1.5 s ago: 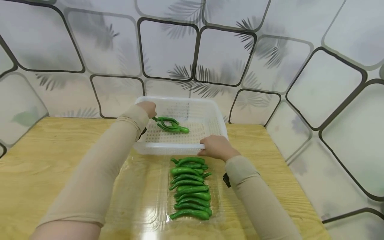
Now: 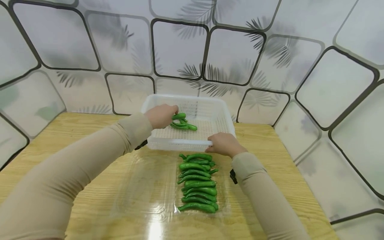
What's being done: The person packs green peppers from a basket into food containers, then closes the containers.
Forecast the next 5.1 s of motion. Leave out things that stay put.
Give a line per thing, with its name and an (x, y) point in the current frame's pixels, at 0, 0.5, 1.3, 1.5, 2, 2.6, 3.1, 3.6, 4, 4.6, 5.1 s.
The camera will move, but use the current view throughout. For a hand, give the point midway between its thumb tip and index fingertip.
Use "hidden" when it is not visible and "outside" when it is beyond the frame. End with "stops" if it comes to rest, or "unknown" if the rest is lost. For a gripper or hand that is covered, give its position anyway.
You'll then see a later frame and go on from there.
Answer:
thick green pepper: (178, 117) (184, 128) (199, 167) (202, 178) (204, 190) (200, 191) stops
left hand: (175, 117) (181, 131) (194, 170) (196, 181) (198, 189) (193, 191) (194, 165) (184, 119) (182, 108) (173, 116) (167, 120)

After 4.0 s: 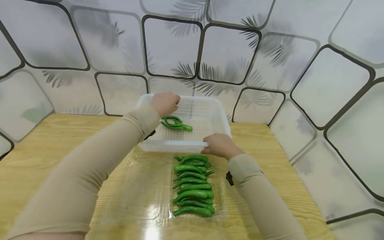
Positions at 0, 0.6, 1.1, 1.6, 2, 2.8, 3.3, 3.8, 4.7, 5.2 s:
pair of green peppers: (173, 125) (173, 125) (173, 125) (175, 125) (175, 123) (180, 118) (178, 123) (180, 139) (191, 181) (194, 194)
left hand: (177, 109) (167, 116) (161, 121) (162, 125) (162, 124) (163, 120) (162, 127) (162, 146) (168, 185) (167, 192)

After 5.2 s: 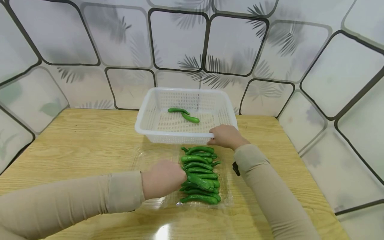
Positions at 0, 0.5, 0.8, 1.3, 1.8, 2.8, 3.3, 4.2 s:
pair of green peppers: (200, 184) (200, 188) (201, 188) (201, 189) (196, 193) stops
left hand: (174, 182) (178, 189) (180, 190) (179, 186) (183, 167) (184, 105) unknown

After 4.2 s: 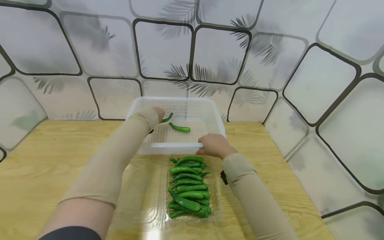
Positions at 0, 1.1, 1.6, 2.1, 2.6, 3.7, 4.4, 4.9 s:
slim dark green pepper: hidden (172, 139) (179, 164) (186, 176) stops

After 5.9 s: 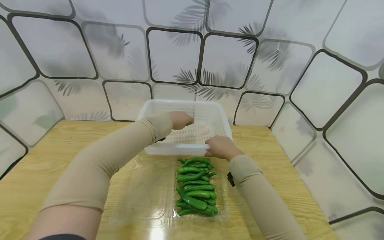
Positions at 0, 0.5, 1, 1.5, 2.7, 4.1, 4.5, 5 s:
light green pepper: (190, 123) (193, 127) (198, 161) (198, 171) (176, 190) stops
clear plastic clamshell container: (175, 187) (175, 187) (175, 187) (175, 187) (175, 187) (171, 191) (171, 194) (174, 196)
left hand: (189, 124) (192, 129) (195, 160) (197, 170) (132, 165) (105, 174) (109, 183) (122, 190)
right hand: (206, 155) (206, 155) (207, 154) (206, 155) (214, 159) (215, 172) (213, 172) (211, 175)

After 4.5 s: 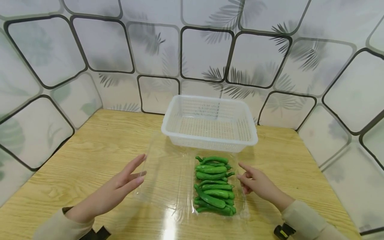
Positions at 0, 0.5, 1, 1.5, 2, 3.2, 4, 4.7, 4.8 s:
clear plastic clamshell container: (194, 183) (198, 185) (206, 187) (210, 186) (208, 186) (204, 184) (203, 184) (200, 186) (200, 186)
left hand: (145, 164) (159, 170) (191, 178) (204, 184) (211, 186) (221, 202) (221, 205) (213, 212) (211, 213)
right hand: (237, 168) (235, 170) (233, 171) (232, 172) (231, 171) (228, 172) (228, 169) (228, 158) (229, 160)

